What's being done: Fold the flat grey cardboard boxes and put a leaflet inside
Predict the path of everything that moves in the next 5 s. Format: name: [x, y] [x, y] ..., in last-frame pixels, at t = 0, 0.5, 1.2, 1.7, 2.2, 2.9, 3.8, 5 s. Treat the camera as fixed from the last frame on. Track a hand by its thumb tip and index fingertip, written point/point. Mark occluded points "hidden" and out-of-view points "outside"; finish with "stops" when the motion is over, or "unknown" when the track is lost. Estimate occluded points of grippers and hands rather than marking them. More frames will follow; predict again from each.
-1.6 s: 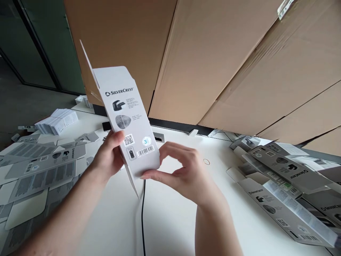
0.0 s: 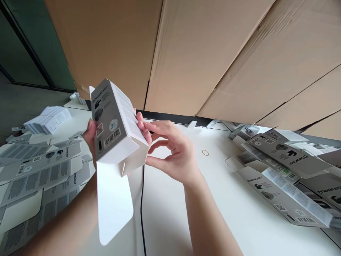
grey SilverCrest cardboard box: [117, 128] [119, 123] [134, 125] [105, 117] [92, 119] [84, 112] [123, 125] hidden
left hand: [102, 92]/[135, 97] [104, 117]/[136, 108] [128, 110]/[144, 118] [84, 104]/[116, 108] unknown
right hand: [137, 163]/[141, 128] [135, 148]/[145, 127] [146, 150]/[137, 139] [121, 208]/[125, 190] [121, 164]/[132, 153] [135, 150]/[125, 152] [136, 157]/[158, 153] [128, 160]/[116, 148]

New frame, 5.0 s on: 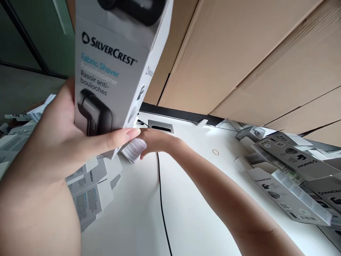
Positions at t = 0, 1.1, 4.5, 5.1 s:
grey SilverCrest cardboard box: hidden [200, 92] outside outside
white printed leaflet: [134, 149] [244, 168] hidden hidden
right hand: [143, 158]/[130, 145] [272, 154]/[247, 139] outside [272, 178]/[281, 163]

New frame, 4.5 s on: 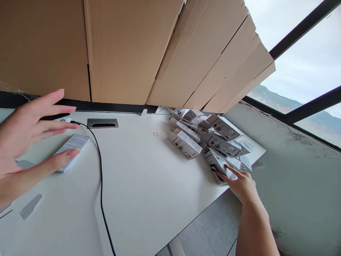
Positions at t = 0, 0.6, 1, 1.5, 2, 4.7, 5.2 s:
grey SilverCrest cardboard box: [217, 166] [196, 155] stops
grey SilverCrest cardboard box: hidden hidden outside outside hidden [99, 141] [61, 122]
right hand: [217, 167]/[224, 166] [167, 140]/[170, 129] [99, 162]/[98, 152] [107, 158]/[106, 148] [68, 123]/[61, 101] [97, 141]/[109, 99] [88, 167]/[78, 136]

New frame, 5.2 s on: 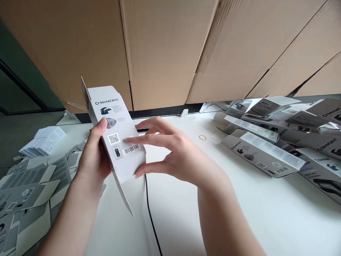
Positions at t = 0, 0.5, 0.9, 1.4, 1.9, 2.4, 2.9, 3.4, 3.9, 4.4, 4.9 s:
grey SilverCrest cardboard box: [115, 134] [103, 131] [92, 136] [107, 123] [103, 126] [100, 126] [121, 132] [110, 131] [83, 126] [77, 134] [79, 127]
left hand: [105, 117]/[113, 106] [82, 110]/[114, 114] [56, 104]/[101, 109] [87, 111]/[112, 110] [91, 113]/[101, 114] [96, 117]/[106, 115] [111, 118]/[124, 118] [97, 114]/[110, 118] [64, 111]/[78, 116] [56, 114]/[74, 120] [70, 111]/[74, 112]
right hand: [135, 171]/[126, 144] [124, 155]/[125, 116] [104, 176]/[122, 158] [127, 147]/[140, 148] [125, 156]/[134, 147] [120, 146]/[120, 117] [116, 154]/[134, 135] [107, 186]/[123, 140] [116, 198]/[119, 190] [115, 159]/[111, 166] [128, 152]/[108, 162]

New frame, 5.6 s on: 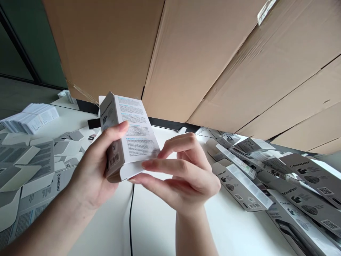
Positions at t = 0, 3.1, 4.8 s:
grey SilverCrest cardboard box: [129, 135] [93, 99] hidden
left hand: [131, 118]/[138, 117] [115, 132]/[102, 107] unknown
right hand: [131, 163]/[145, 165] [125, 139]/[129, 135] [336, 147]/outside

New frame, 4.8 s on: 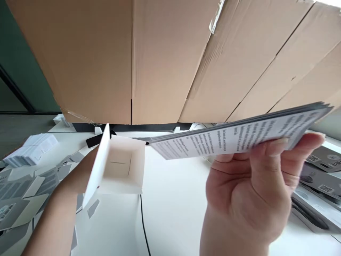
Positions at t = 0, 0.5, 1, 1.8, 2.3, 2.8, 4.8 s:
grey SilverCrest cardboard box: hidden [131, 150] [135, 144] [292, 154] [276, 169] stops
grey SilverCrest cardboard box: hidden hidden hidden hidden hidden [27, 241] [143, 152]
white printed leaflet: [240, 135] [137, 159] [135, 130] hidden hidden hidden hidden
right hand: [264, 133]/[298, 131] [154, 148]/[148, 147] [114, 181]/[140, 124] [250, 148]/[277, 134] outside/[168, 216] outside [173, 152]/[169, 132]

